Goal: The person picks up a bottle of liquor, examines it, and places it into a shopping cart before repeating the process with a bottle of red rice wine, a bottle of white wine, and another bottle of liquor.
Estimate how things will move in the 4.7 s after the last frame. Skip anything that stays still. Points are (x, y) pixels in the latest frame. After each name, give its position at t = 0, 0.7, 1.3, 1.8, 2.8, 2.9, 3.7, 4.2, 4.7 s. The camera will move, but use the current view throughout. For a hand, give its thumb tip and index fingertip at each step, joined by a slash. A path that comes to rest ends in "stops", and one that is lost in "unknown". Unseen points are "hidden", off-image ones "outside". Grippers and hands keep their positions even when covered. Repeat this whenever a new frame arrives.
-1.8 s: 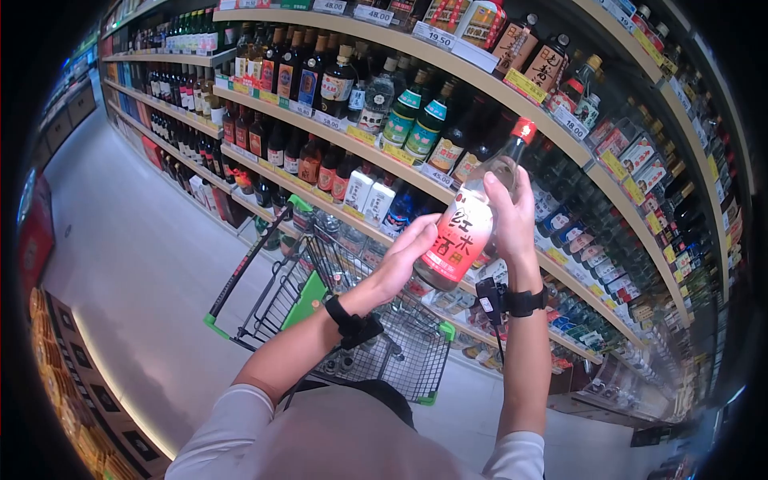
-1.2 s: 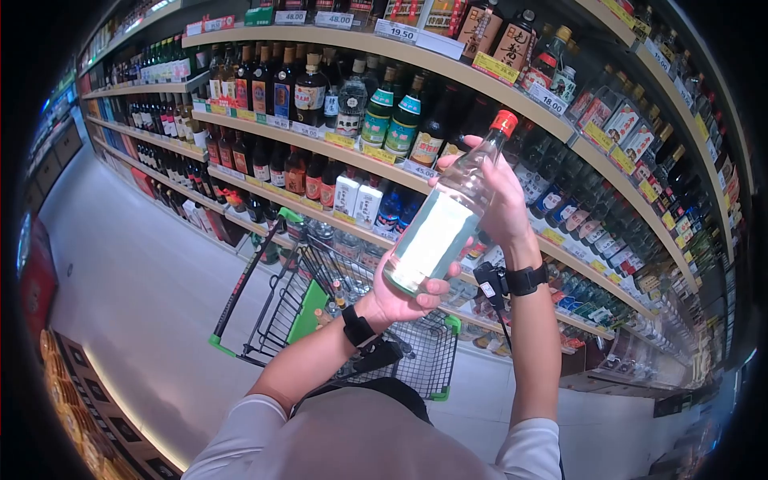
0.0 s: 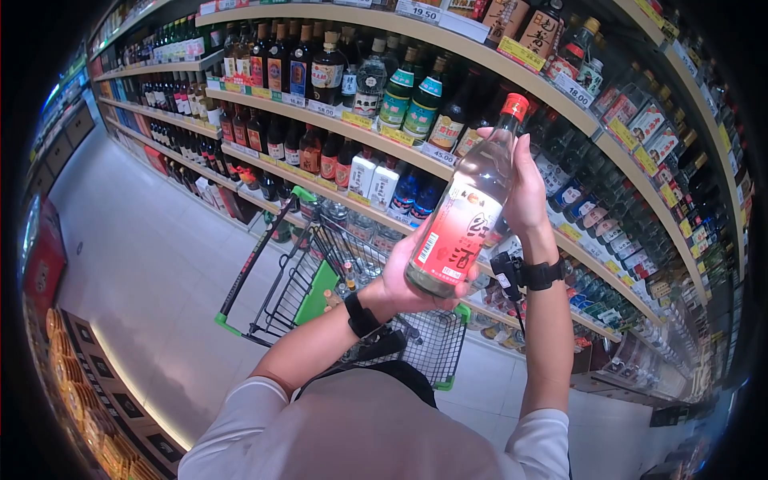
clear rice wine bottle with red cap and label: (466, 210) (461, 216) (469, 218) (460, 220) (430, 310) (428, 318) (398, 358) (379, 345) (371, 343)
left hand: (433, 216)/(485, 237) (420, 227)/(449, 230) (427, 243)/(443, 236) (412, 241)/(431, 235) (388, 309)/(392, 305) (370, 310)/(375, 312) (347, 330)/(351, 332) (324, 337)/(328, 339) (319, 340)/(323, 343)
right hand: (523, 135)/(486, 133) (496, 155)/(476, 153) (508, 154)/(485, 147) (495, 158)/(476, 157) (451, 288)/(463, 291) (449, 307)/(461, 308) (408, 355)/(412, 353) (392, 342)/(396, 337) (389, 336)/(387, 334)

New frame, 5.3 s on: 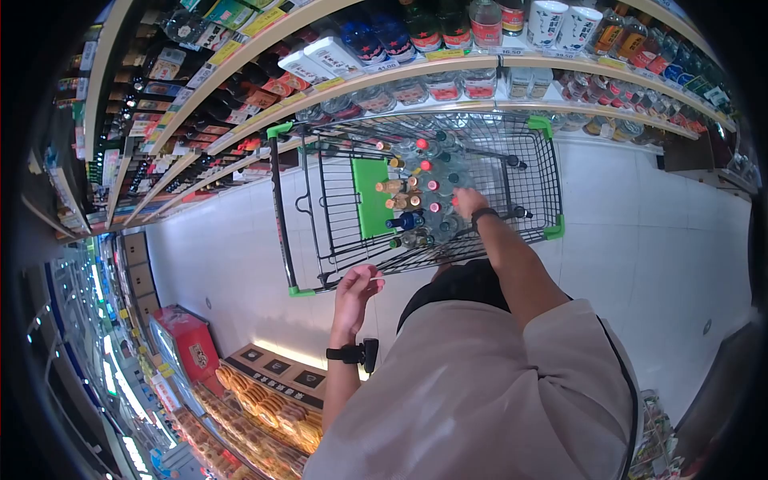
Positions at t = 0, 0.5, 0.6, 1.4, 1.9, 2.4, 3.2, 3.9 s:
wire shopping cart with green trim: (420, 194) (420, 194) (420, 194) (427, 193) (418, 198) (399, 202) (376, 200) (363, 199)
left hand: (365, 271)/(373, 269) (403, 253)/(407, 251) (407, 261)/(409, 255) (311, 273)/(303, 270) (295, 268)/(290, 267) (279, 267)/(277, 267) (268, 269)/(263, 267) (256, 267)/(254, 265)
right hand: (458, 203)/(457, 200) (540, 188)/(537, 188) (558, 193)/(556, 193) (558, 217)/(561, 212) (548, 233)/(556, 228) (531, 244)/(545, 234) (507, 252)/(519, 239) (493, 244)/(505, 238)

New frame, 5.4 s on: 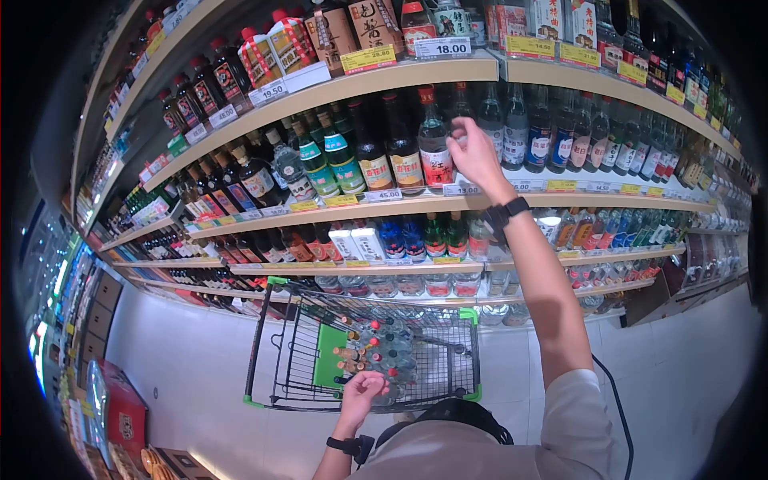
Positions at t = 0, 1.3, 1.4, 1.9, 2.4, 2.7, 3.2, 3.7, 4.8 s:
clear rice wine bottle with red cap and label: (434, 146) (474, 152) (475, 168) (437, 268) (449, 255) (464, 269) (463, 280) (438, 293) (432, 298)
left hand: (381, 380)/(382, 377) (388, 369)/(386, 365) (390, 359)/(386, 355) (410, 306)/(437, 290) (463, 316)/(433, 299) (448, 321)/(453, 309) (431, 320)/(457, 298) (411, 312)/(477, 310) (422, 313)/(461, 304)
right hand: (451, 139)/(457, 125) (476, 130)/(488, 118) (486, 140)/(493, 133) (446, 211)/(440, 210) (466, 193)/(440, 202) (473, 198)/(446, 207) (457, 226)/(454, 230) (452, 216)/(433, 230) (448, 239)/(436, 241)

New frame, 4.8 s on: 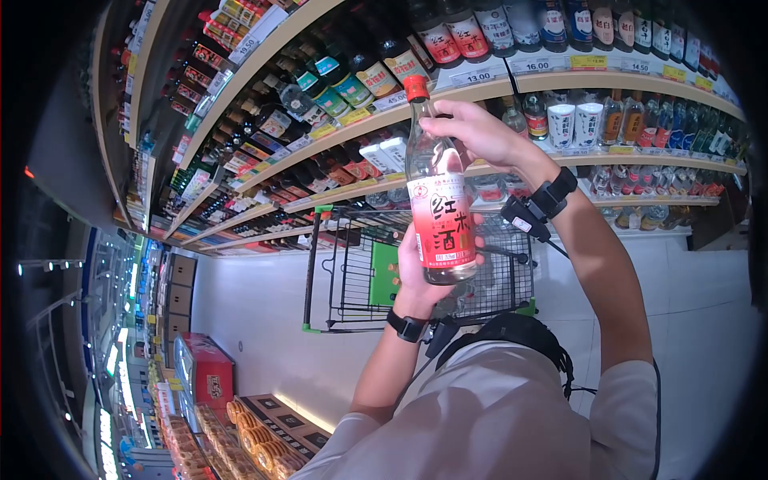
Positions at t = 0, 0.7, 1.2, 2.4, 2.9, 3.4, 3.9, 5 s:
clear rice wine bottle with red cap and label: (438, 194) (437, 214) (433, 236) (335, 296) (385, 288) (451, 280) (461, 302) (449, 306)
left hand: (418, 211)/(465, 198) (407, 226)/(449, 223) (403, 245)/(448, 243) (331, 321)/(345, 304) (383, 313)/(390, 288) (374, 287)/(379, 286) (374, 292)/(378, 291) (338, 316)/(342, 315)
right hand: (424, 123)/(419, 129) (422, 139)/(422, 161) (414, 148)/(418, 168) (307, 240)/(325, 244) (368, 255)/(385, 257) (450, 279)/(459, 271) (459, 302)/(464, 294) (446, 312)/(450, 307)

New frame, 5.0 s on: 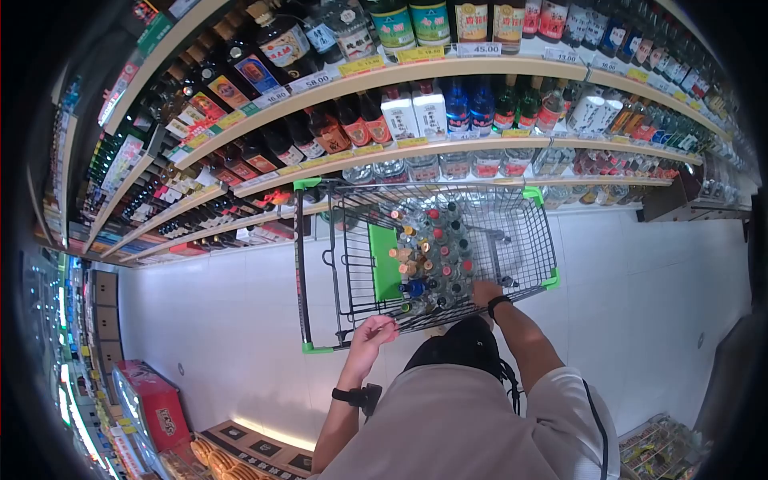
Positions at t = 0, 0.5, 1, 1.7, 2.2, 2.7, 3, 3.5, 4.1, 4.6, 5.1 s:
brown bottle with yellow label: (508, 18) (508, 18) (508, 18) (508, 18) (504, 10) outside (577, 5) (589, 81) (587, 110) (571, 100) (571, 115)
left hand: (390, 325)/(393, 322) (398, 322)/(402, 319) (417, 280)/(429, 286) (477, 255)/(475, 249) (486, 272)/(485, 266) (509, 255)/(510, 252) (530, 215)/(529, 207) (640, 180)/(585, 109) (607, 202)/(620, 159) (553, 184)/(556, 139) (583, 167)/(598, 144)
right hand: (476, 295)/(476, 289) (493, 300)/(495, 296) (525, 238)/(531, 246) (552, 22)/(549, 18) outside outside outside (627, 20)/(598, 4) (622, 34)/(590, 16) (624, 23)/outside (620, 29)/(587, 21)

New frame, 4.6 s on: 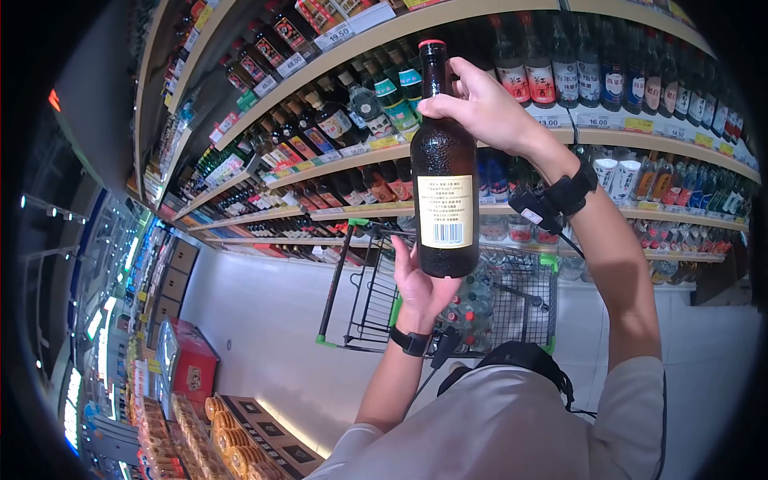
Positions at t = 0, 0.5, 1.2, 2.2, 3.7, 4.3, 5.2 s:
brown bottle with yellow label: (444, 174) (450, 185) (461, 180) (472, 200) (384, 311) (404, 332) (505, 299)
left hand: (384, 234)/(438, 205) (413, 224)/(467, 206) (420, 224)/(467, 211) (435, 241)/(485, 232) (366, 357)/(375, 330) (372, 370)/(388, 343) (423, 323)/(427, 319)
right hand: (422, 105)/(427, 84) (435, 107)/(451, 102) (444, 120)/(448, 108) (466, 111)/(469, 123) (361, 263)/(376, 262) (393, 288)/(409, 296) (499, 298)/(508, 291)

